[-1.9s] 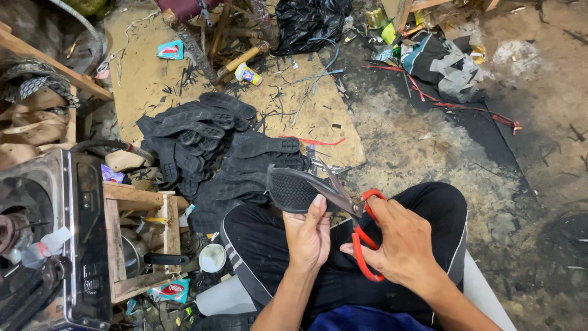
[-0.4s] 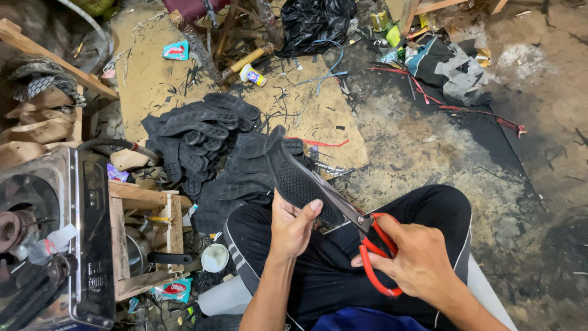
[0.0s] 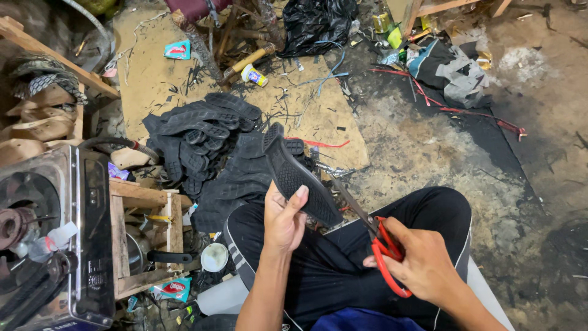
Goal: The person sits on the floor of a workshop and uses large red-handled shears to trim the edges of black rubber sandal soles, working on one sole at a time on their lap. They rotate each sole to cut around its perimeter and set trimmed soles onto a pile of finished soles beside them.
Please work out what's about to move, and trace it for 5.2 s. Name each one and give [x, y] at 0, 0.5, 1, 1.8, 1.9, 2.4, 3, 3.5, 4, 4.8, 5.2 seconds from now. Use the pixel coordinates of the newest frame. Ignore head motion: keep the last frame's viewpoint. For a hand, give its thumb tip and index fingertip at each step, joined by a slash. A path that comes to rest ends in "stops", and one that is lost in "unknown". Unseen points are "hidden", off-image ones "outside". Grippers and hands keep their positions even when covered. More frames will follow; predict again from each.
red-handled shears: [374, 232] [364, 225] [374, 229] [366, 241] [368, 242] [368, 244] [379, 240] [369, 234] [372, 236] [393, 212] [384, 223]
black rubber sole: [299, 180] [303, 181] [299, 178] [289, 186] [290, 186] [292, 186] [311, 195] [318, 205] [313, 205] [341, 198] [335, 198]
left hand: [304, 190]/[298, 169] [322, 203]/[311, 175] [318, 204]/[299, 161] [302, 196]/[293, 170] [301, 197]/[294, 171] [304, 195]/[297, 169] [313, 195]/[309, 176] [320, 206]/[317, 191] [304, 196]/[304, 182] [323, 201]/[304, 173] [332, 200]/[322, 176]
right hand: [364, 262]/[382, 235] [355, 264]/[378, 226] [370, 256]/[385, 249] [358, 276]/[374, 236] [361, 278]/[376, 241] [363, 279]/[375, 248] [377, 262]/[389, 249] [364, 258]/[382, 233] [368, 258]/[375, 229] [370, 244]/[374, 229] [366, 246]/[372, 235]

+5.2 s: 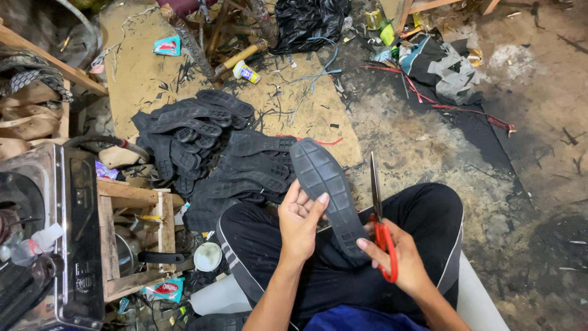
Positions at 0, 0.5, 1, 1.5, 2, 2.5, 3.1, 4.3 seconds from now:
red-handled shears: [379, 219] [391, 217] [410, 207] [412, 213] [420, 210] [428, 203] [387, 220] [378, 220]
black rubber sole: [329, 195] [334, 203] [333, 238] [328, 245] [333, 247] [289, 190] [267, 198] [289, 204]
left hand: [327, 196]/[316, 172] [328, 206]/[324, 182] [330, 232]/[329, 195] [323, 239]/[330, 203] [327, 241]/[335, 205] [274, 184]/[255, 184] [310, 202]/[260, 167] [319, 214]/[277, 168]
right hand: [361, 243]/[366, 231] [382, 238]/[398, 229] [414, 237]/[434, 203] [421, 240]/[437, 201] [430, 240]/[446, 198] [425, 234]/[450, 208] [389, 247]/[408, 215] [386, 248]/[402, 215]

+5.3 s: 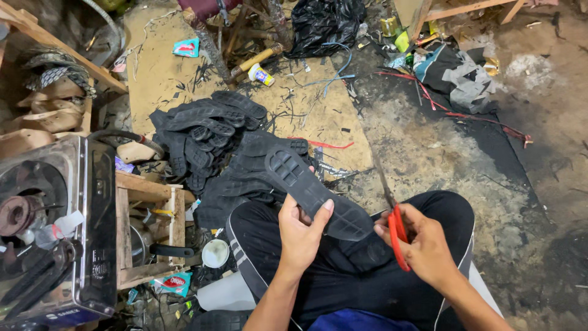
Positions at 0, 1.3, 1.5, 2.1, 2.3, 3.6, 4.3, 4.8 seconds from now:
red-handled shears: [393, 207] [406, 188] [408, 186] [409, 176] [425, 183] [396, 239] [392, 229] [389, 228]
black rubber sole: [272, 143] [272, 143] [269, 143] [272, 146] [273, 147] [333, 210] stops
left hand: [331, 202]/[313, 170] [227, 215]/[210, 203] [259, 128]/[258, 123] [270, 128]/[251, 121] [276, 129]/[231, 114] [336, 203]/[326, 181] [342, 208]/[334, 183] [334, 204]/[331, 182]
right hand: [379, 232]/[384, 222] [386, 194]/[395, 192] [387, 184]/[396, 182] [391, 174]/[403, 173] [405, 188]/[416, 184] [388, 275]/[408, 232] [382, 265]/[406, 235] [378, 268]/[398, 228]

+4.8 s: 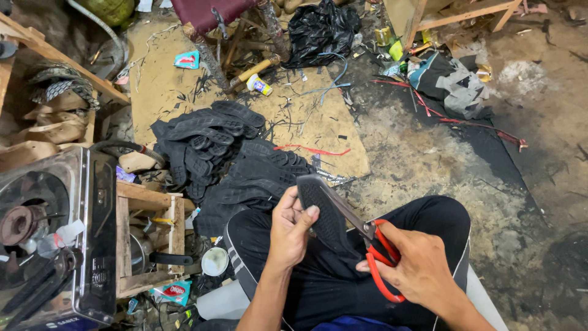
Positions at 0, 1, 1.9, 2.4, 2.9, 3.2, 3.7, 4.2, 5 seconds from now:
red-handled shears: [369, 231] [379, 221] [390, 233] [419, 183] [382, 222] [371, 229] [361, 233] [353, 218] [355, 225]
black rubber sole: [326, 218] [337, 227] [317, 224] [342, 241] [288, 150] [299, 191] [293, 190] [296, 189] [290, 184]
left hand: [316, 209]/[314, 187] [332, 222]/[333, 204] [310, 224]/[317, 204] [337, 231]/[341, 216] [284, 196]/[268, 172] [306, 208]/[295, 181] [311, 202]/[290, 179] [317, 202]/[293, 178] [312, 202]/[288, 174]
right hand: [359, 268]/[378, 230] [374, 262]/[392, 213] [399, 267]/[408, 224] [378, 215]/[391, 207] [365, 241]/[377, 242] [356, 248]/[368, 250] [351, 259]/[369, 232] [341, 247]/[364, 212] [346, 257]/[366, 227]

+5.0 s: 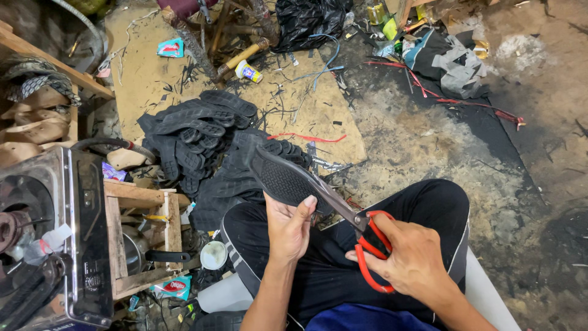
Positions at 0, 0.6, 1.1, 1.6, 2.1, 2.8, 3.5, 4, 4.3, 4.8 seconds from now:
red-handled shears: [359, 222] [354, 233] [355, 237] [360, 237] [350, 238] [348, 240] [344, 243] [340, 242] [337, 238] [335, 234]
black rubber sole: [287, 181] [284, 189] [280, 184] [280, 187] [275, 191] [284, 200] [292, 211] [298, 220] [305, 219] [299, 217]
left hand: [312, 200]/[283, 170] [301, 203]/[281, 173] [302, 209]/[283, 174] [295, 210]/[282, 174] [286, 199]/[269, 170] [284, 199]/[274, 174] [286, 209]/[273, 181] [296, 215]/[277, 182] [304, 221]/[290, 184] [291, 213]/[283, 190]
right hand: [350, 257]/[371, 223] [342, 266]/[360, 227] [346, 266]/[361, 233] [350, 266]/[368, 242] [343, 272]/[359, 234] [344, 275]/[353, 235] [340, 278]/[352, 240] [335, 277]/[348, 246] [334, 268]/[353, 250] [328, 271]/[345, 234]

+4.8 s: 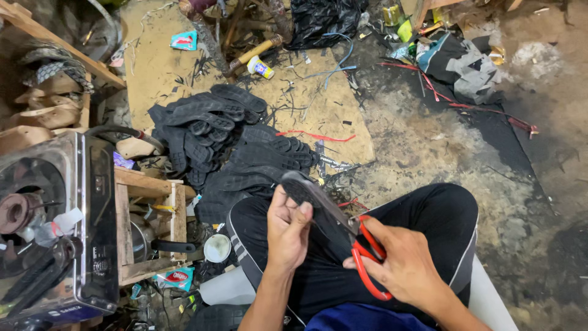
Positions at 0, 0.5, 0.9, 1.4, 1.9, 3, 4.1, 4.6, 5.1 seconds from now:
red-handled shears: [352, 228] [359, 217] [373, 227] [380, 233] [379, 231] [402, 207] [412, 210] [362, 221] [348, 218]
black rubber sole: [317, 210] [321, 211] [312, 206] [313, 207] [318, 211] [326, 212] [306, 175] [290, 187] [285, 188]
left hand: [309, 204]/[302, 181] [320, 210]/[316, 192] [312, 210]/[311, 185] [310, 215]/[314, 187] [310, 217]/[321, 192] [321, 207]/[320, 189] [280, 169]/[267, 158] [304, 198]/[287, 172] [310, 210]/[290, 179]
right hand: [344, 264]/[363, 229] [352, 253]/[375, 213] [370, 261]/[392, 228] [381, 273]/[395, 229] [376, 268]/[396, 226] [379, 231]/[398, 223] [400, 234]/[421, 232] [358, 261]/[373, 216] [336, 255]/[360, 211]

